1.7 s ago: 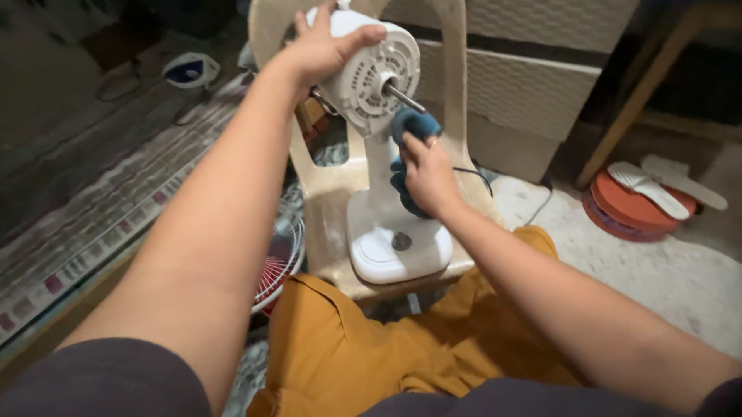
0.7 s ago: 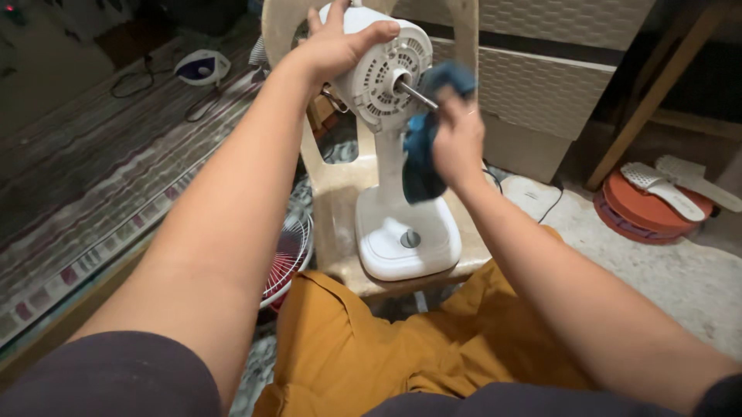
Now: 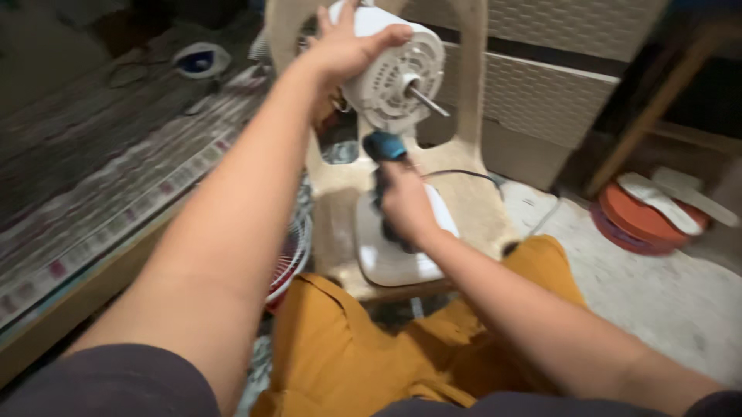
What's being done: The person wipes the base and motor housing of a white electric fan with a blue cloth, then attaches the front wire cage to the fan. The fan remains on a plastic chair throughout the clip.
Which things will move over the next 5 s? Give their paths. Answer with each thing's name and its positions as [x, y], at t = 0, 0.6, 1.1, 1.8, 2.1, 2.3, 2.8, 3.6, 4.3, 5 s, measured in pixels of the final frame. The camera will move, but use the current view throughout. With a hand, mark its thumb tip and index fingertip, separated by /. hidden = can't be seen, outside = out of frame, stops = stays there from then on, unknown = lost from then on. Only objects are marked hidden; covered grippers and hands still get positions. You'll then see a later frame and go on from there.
blue cloth: [385, 168] [338, 147] [371, 121] [369, 144] [387, 155] [360, 120] [356, 106] [369, 117] [401, 152] [471, 67]
white electric fan body: [392, 130] [407, 135] [401, 151] [402, 151] [397, 148] [399, 149] [403, 138] [398, 149] [397, 140] [403, 151]
left hand: [408, 39]/outside [409, 37]/outside [414, 36]/outside [414, 34]/outside [411, 36]/outside [407, 27]/outside [400, 16]/outside [395, 22]/outside [399, 20]/outside [397, 28]/[370, 3]
right hand: [400, 181]/[387, 164] [356, 162]/[344, 125] [398, 148]/[396, 106] [391, 140]/[394, 104] [395, 145]/[400, 108] [381, 131]/[383, 88] [367, 149]/[370, 106] [382, 114]/[397, 73] [404, 165]/[404, 129] [474, 70]/[462, 52]

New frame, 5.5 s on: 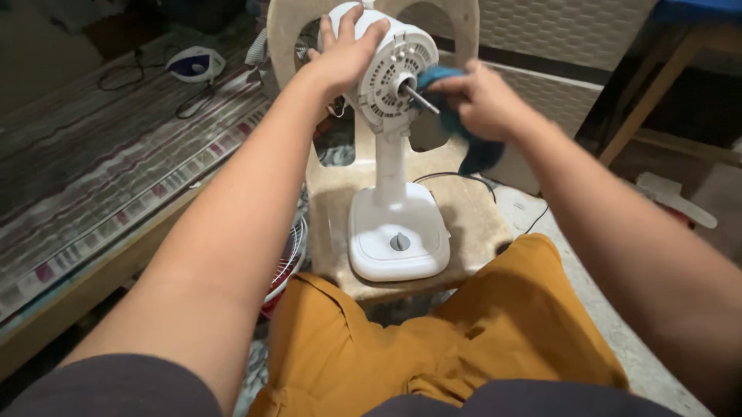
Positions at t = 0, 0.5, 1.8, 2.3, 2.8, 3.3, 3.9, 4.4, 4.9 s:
blue cloth: [460, 116] [430, 117] [442, 194] [384, 189] [363, 162] [391, 155] [385, 168] [399, 160] [390, 162]
right hand: [458, 93]/[428, 77] [438, 123]/[417, 95] [409, 216]/[405, 208] [383, 196]/[373, 188] [379, 147]/[413, 115] [399, 133]/[400, 124] [401, 139]/[405, 123] [408, 139]/[406, 133] [408, 139]/[410, 123]

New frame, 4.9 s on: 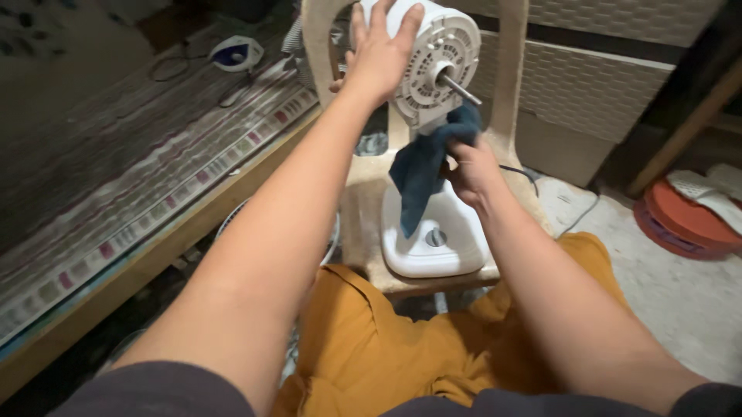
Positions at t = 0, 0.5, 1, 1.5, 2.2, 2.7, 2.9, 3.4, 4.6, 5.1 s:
blue cloth: [424, 162] [418, 154] [408, 156] [454, 161] [428, 165] [412, 228] [404, 171] [416, 147] [402, 100] [404, 104]
left hand: [414, 15]/outside [416, 16]/outside [411, 22]/[382, 3] [419, 21]/[380, 1] [420, 12]/outside [375, 194]/[365, 201] [376, 137]/[385, 131] [407, 132]/[414, 123] [381, 89]/[398, 74] [395, 75]/[385, 73]
right hand: [445, 139]/[447, 123] [419, 140]/[441, 108] [419, 136]/[438, 120] [459, 146]/[456, 128] [447, 147]/[448, 134] [458, 195]/[444, 178] [471, 154]/[459, 127] [451, 131]/[443, 123] [461, 10]/[462, 19] [458, 18]/[460, 25]

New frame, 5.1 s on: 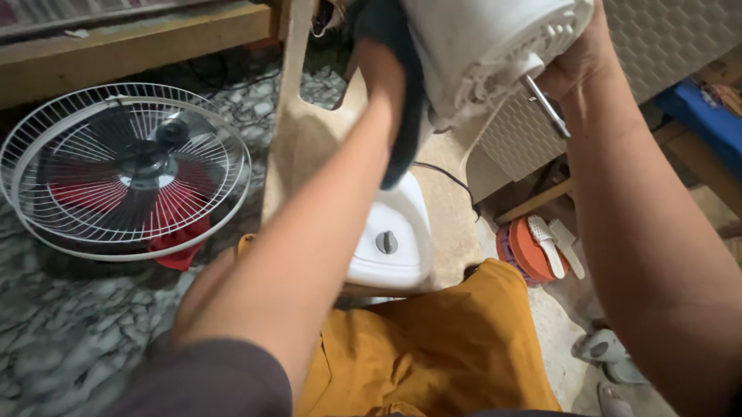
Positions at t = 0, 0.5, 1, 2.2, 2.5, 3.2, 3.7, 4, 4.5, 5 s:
blue cloth: [400, 70] [389, 135] [360, 164] [506, 215] [406, 206] [379, 260] [388, 253] [386, 247] [381, 215] [383, 236]
white electric fan body: [429, 122] [422, 120] [415, 125] [423, 137] [425, 132] [417, 132] [418, 137] [412, 127] stops
left hand: [410, 29]/[391, 18] [406, 80]/[395, 53] [387, 137]/[383, 120] [438, 159]/[404, 105] [446, 137]/[428, 91] [433, 136]/[418, 81] [432, 141]/[423, 89] [423, 133]/[415, 85] stops
right hand: [535, 10]/[518, 16] [535, 9]/[519, 13] [528, 16]/[514, 17] [537, 217]/[519, 203] [404, 223]/[412, 204] [415, 276]/[403, 253] [405, 255]/[401, 232] [395, 234]/[411, 206] [403, 214]/[405, 201] [395, 253]/[388, 234]

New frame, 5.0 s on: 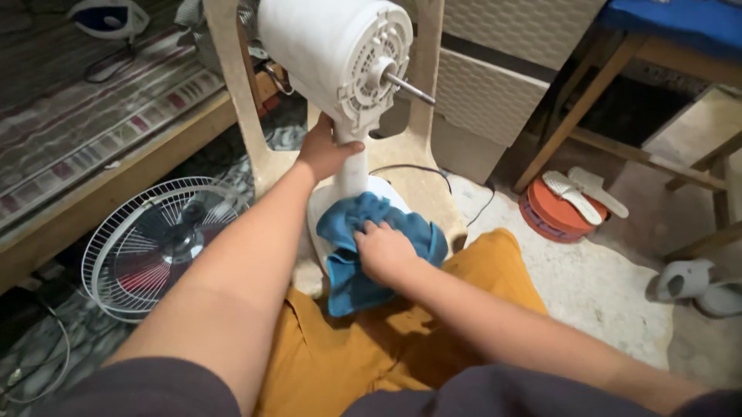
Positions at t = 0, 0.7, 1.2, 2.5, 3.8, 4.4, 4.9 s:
blue cloth: [369, 246] [381, 245] [375, 230] [409, 163] stops
white wire fan cage: hidden hidden hidden hidden outside outside [611, 188]
white plastic lock nut: hidden hidden hidden hidden hidden outside [676, 226]
left hand: [359, 149]/[336, 109] [359, 153]/[336, 111] [357, 151]/[334, 109] [341, 187]/[321, 158] outside outside [542, 292]/[561, 290]
right hand: [369, 257]/[361, 242] [392, 263]/[383, 231] [374, 205]/[374, 192] [443, 107]/[430, 81] outside outside [654, 250]/[640, 206]

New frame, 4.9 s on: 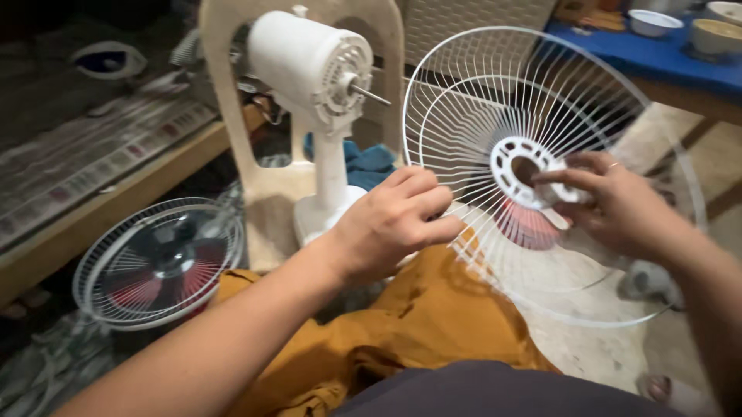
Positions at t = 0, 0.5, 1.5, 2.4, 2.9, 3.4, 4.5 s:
white electric fan body: [329, 148] [329, 148] [329, 148] [303, 153] [311, 153] [321, 156] [312, 151]
white wire fan cage: [527, 171] [408, 132] [331, 113] [315, 89] [316, 85] [317, 88] [318, 93]
white plastic lock nut: [565, 191] [557, 135] [461, 19] [348, 166] [333, 173] [352, 184] [430, 171]
left hand: [434, 237]/[443, 231] [305, 223]/[307, 228] [298, 235]/[303, 227] [214, 142]/[218, 85] [214, 148]/[212, 88] [195, 135]/[191, 86] [200, 153]/[194, 87]
right hand: [551, 213]/[537, 179] [560, 138]/[570, 123] [465, 24]/[479, 4] [341, 173]/[341, 154] [306, 189]/[319, 162] [337, 185]/[345, 170] [426, 158]/[427, 149]

